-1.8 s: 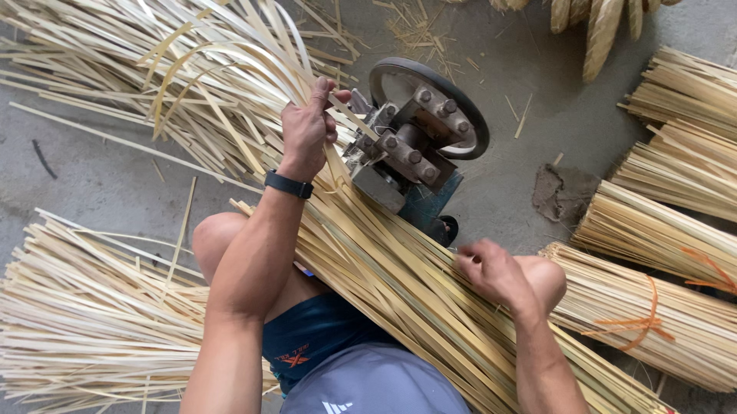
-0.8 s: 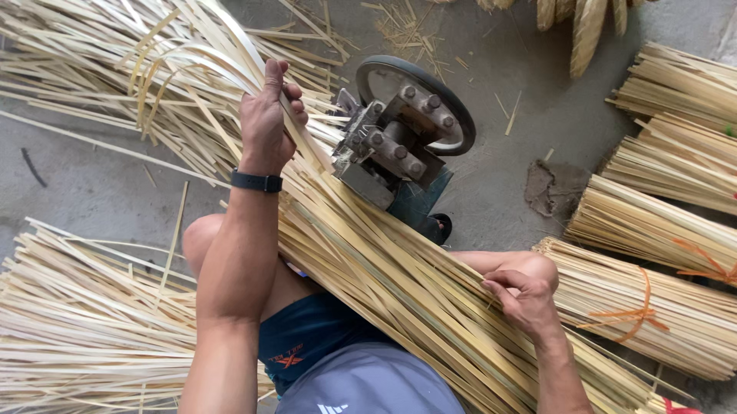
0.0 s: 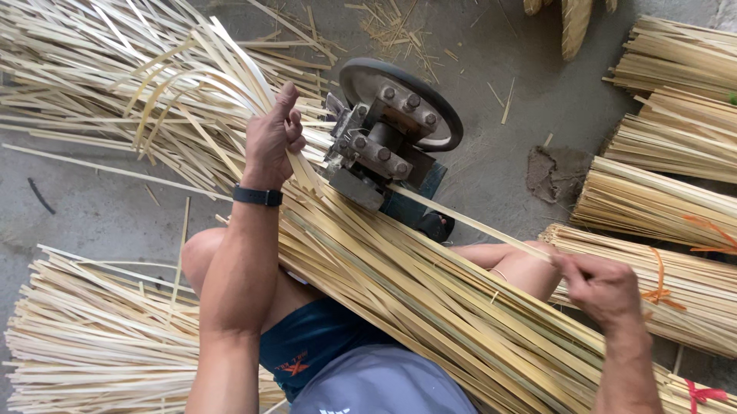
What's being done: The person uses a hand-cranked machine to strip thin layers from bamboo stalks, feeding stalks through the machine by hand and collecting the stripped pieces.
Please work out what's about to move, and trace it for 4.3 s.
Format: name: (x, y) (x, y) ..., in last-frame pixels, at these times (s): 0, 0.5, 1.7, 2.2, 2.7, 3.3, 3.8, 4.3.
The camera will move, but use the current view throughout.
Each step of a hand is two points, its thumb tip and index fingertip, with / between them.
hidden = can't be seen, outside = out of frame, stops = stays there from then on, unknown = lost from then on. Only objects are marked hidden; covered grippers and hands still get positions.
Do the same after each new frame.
bunch of thin pale bamboo strips: (245, 86) (257, 87) (254, 88) (250, 85) (232, 80) (244, 89) (264, 89) (260, 89)
flat bamboo strip: (547, 258) (510, 233) (303, 109) (301, 111) hidden hidden hidden hidden
flat bamboo strip: hidden hidden hidden hidden (542, 279) (567, 264) (456, 204) (305, 110)
left hand: (288, 89)/(296, 96) (308, 96)/(310, 99) (288, 84)/(306, 93) (282, 85)/(300, 93) (256, 83)/(284, 89) (280, 88)/(291, 97) (306, 95)/(311, 103) (296, 92)/(312, 99)
right hand: (562, 263)/(560, 264) (526, 243)/(525, 244) (458, 267)/(457, 267) (463, 269)/(476, 245) (559, 288)/(552, 283) (581, 277)/(598, 279) (545, 254)/(553, 258) (448, 262)/(451, 253)

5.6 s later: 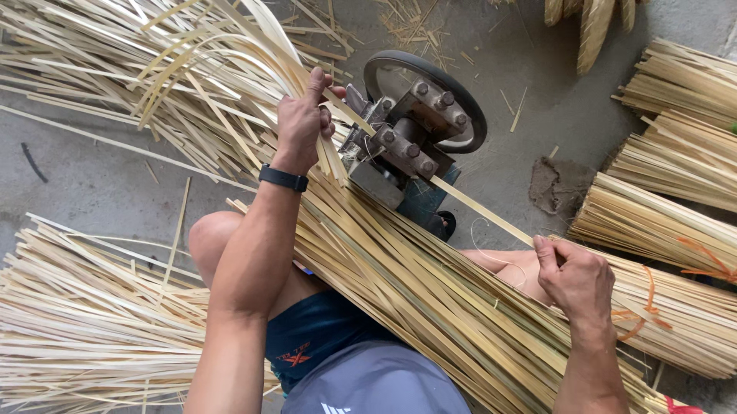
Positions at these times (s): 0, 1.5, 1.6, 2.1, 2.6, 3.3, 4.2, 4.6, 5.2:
bunch of thin pale bamboo strips: (280, 67) (282, 67) (287, 68) (282, 65) (249, 61) (285, 62) (265, 51) (253, 58) (262, 58)
flat bamboo strip: hidden (519, 237) (462, 200) (324, 91) hidden hidden hidden hidden hidden
flat bamboo strip: hidden hidden hidden hidden (550, 271) (548, 257) (328, 100) hidden hidden
left hand: (317, 71)/(328, 83) (322, 76)/(327, 92) (330, 76)/(338, 91) (319, 71)/(333, 82) (276, 61)/(300, 67) (325, 69)/(324, 82) (305, 64)/(317, 71) (286, 59)/(303, 59) (295, 65)/(308, 66)
right hand: (537, 240)/(540, 246) (529, 240)/(533, 247) (530, 242)/(534, 249) (460, 265)/(463, 258) (571, 274)/(564, 273) (535, 251)/(535, 255) (463, 261)/(465, 255) (464, 269)/(468, 256) (491, 285)/(489, 283)

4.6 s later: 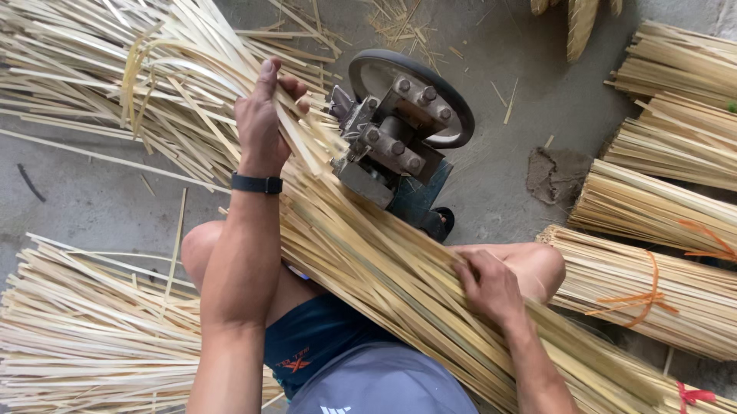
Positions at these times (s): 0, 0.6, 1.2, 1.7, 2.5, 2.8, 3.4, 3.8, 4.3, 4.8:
bunch of thin pale bamboo strips: (233, 64) (242, 64) (250, 66) (273, 70) (259, 67) (249, 67) (252, 63) (269, 69) (274, 70) (232, 63)
flat bamboo strip: hidden (497, 283) (572, 266) (438, 185) (313, 99) (306, 99) hidden hidden hidden hidden
flat bamboo strip: hidden hidden hidden hidden hidden (503, 273) (556, 256) (466, 200) (315, 95) (294, 94)
left hand: (266, 64)/(284, 63) (276, 69)/(290, 70) (274, 72)/(295, 76) (312, 76)/(321, 92) (291, 73)/(308, 83) (279, 69)/(300, 78) (284, 68)/(295, 82) (308, 79)/(319, 92) (307, 76)/(321, 85) (261, 62)/(283, 70)
right hand: (458, 265)/(461, 251) (485, 280)/(483, 278) (588, 276)/(593, 280) (559, 258)/(564, 259) (476, 269)/(476, 266) (486, 279)/(488, 277) (526, 243)/(532, 235) (527, 238)/(536, 244) (458, 262)/(462, 254) (541, 279)/(540, 269)

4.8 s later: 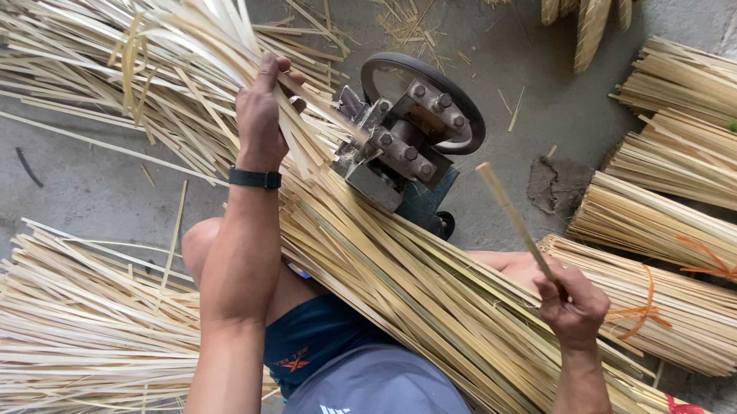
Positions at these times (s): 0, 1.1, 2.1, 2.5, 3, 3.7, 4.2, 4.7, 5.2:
bunch of thin pale bamboo strips: (238, 58) (275, 65) (229, 61) (261, 66) (269, 66) (235, 60) (265, 65) (274, 68) (268, 58)
flat bamboo strip: (547, 270) (437, 186) hidden hidden hidden hidden hidden hidden hidden
flat bamboo strip: hidden hidden (569, 271) (527, 241) (362, 131) (305, 100) hidden hidden hidden
flat bamboo strip: hidden hidden hidden hidden hidden (533, 271) (556, 265) (434, 185) (326, 49)
left hand: (267, 58)/(290, 67) (310, 73)/(321, 84) (254, 61)/(283, 70) (302, 75)/(309, 87) (306, 69)/(319, 82) (259, 59)/(290, 69) (296, 70)/(310, 83) (308, 70)/(320, 84) (284, 68)/(316, 72)
right hand: (541, 285)/(539, 275) (509, 229)/(516, 233) (595, 277)/(590, 281) (551, 253)/(554, 255) (502, 241)/(505, 243) (544, 274)/(544, 290) (547, 254)/(550, 256) (529, 247)/(537, 255) (473, 264)/(474, 260)

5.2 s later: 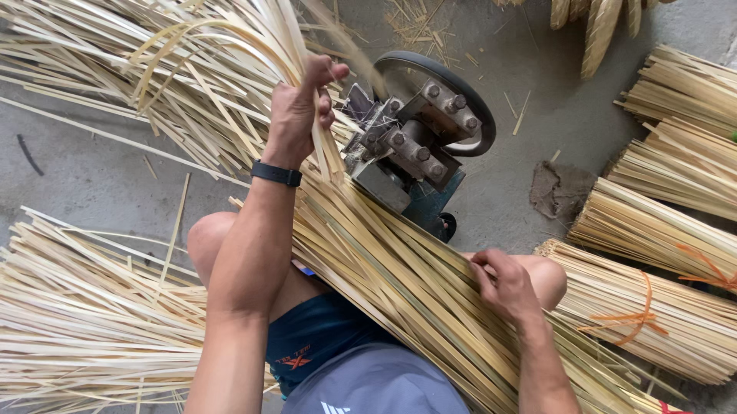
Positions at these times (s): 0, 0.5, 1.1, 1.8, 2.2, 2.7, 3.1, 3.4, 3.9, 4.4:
bunch of thin pale bamboo strips: (284, 52) (277, 58) (282, 61) (288, 61) (250, 50) (274, 56) (280, 60) (287, 61) (286, 60) (250, 49)
flat bamboo strip: hidden (565, 289) (512, 229) (331, 93) (310, 87) hidden hidden hidden hidden hidden
flat bamboo strip: hidden hidden hidden hidden (535, 276) (561, 276) (511, 231) (458, 194) (361, 114) hidden
left hand: (302, 63)/(330, 68) (309, 64)/(325, 71) (319, 74)/(328, 86) (322, 69)/(334, 81) (278, 54)/(305, 65) (306, 61)/(318, 75) (320, 71)/(324, 82) (325, 69)/(331, 82) (320, 67)/(329, 79) (269, 48)/(292, 55)
right hand: (475, 267)/(476, 263) (590, 300)/(590, 301) (545, 248)/(551, 248) (470, 267)/(469, 263) (532, 276)/(527, 275) (596, 284)/(603, 294) (549, 260)/(553, 261) (565, 262)/(570, 269) (532, 259)/(532, 254) (566, 277)/(568, 269)

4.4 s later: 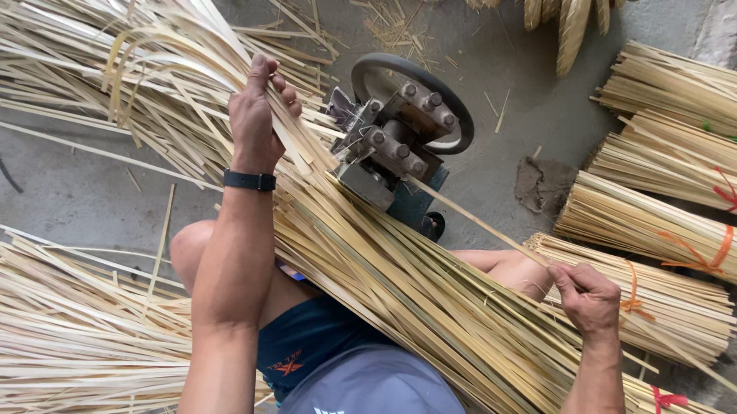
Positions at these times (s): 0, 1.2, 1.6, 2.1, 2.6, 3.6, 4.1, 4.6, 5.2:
bunch of thin pale bamboo strips: (233, 60) (274, 68) (241, 59) (232, 60) (253, 68) (265, 66) (234, 64) (251, 63) (266, 65)
flat bamboo strip: (553, 268) (327, 103) (304, 94) hidden hidden hidden hidden hidden hidden
flat bamboo strip: hidden hidden hidden (534, 290) (568, 275) (314, 97) (303, 100) hidden hidden
flat bamboo strip: hidden hidden hidden hidden hidden hidden (557, 263) (521, 245) (341, 120)
left hand: (251, 58)/(274, 65) (312, 73)/(323, 84) (276, 61)/(292, 72) (260, 58)/(282, 65) (282, 72)/(299, 85) (301, 71)/(313, 82) (273, 67)/(287, 65) (290, 72)/(298, 85) (301, 70)/(312, 81)
right hand: (552, 271)/(554, 264) (462, 266)/(460, 255) (453, 273)/(457, 261) (528, 298)/(536, 292) (603, 297)/(612, 302) (444, 276)/(445, 272) (568, 281)/(563, 277) (506, 247)/(509, 237) (493, 249)/(497, 248)

